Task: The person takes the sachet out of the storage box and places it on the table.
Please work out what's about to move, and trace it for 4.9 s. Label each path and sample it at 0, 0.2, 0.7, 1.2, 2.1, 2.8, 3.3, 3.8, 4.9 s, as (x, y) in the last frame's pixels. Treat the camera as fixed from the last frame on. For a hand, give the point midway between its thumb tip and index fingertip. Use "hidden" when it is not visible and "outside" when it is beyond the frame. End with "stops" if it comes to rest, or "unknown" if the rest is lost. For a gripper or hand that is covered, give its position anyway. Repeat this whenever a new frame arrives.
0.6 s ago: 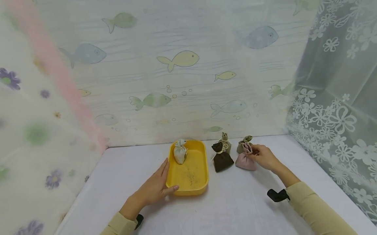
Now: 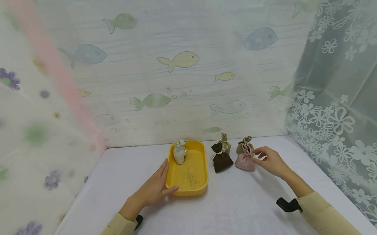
white drawstring sachet: (180, 153) (180, 153) (180, 153) (180, 153) (180, 153) (178, 154) (178, 155) (180, 153) (205, 162)
right hand: (250, 156) (247, 158) (232, 157) (204, 150) (183, 147) (177, 149) (177, 149) (179, 149) (206, 157)

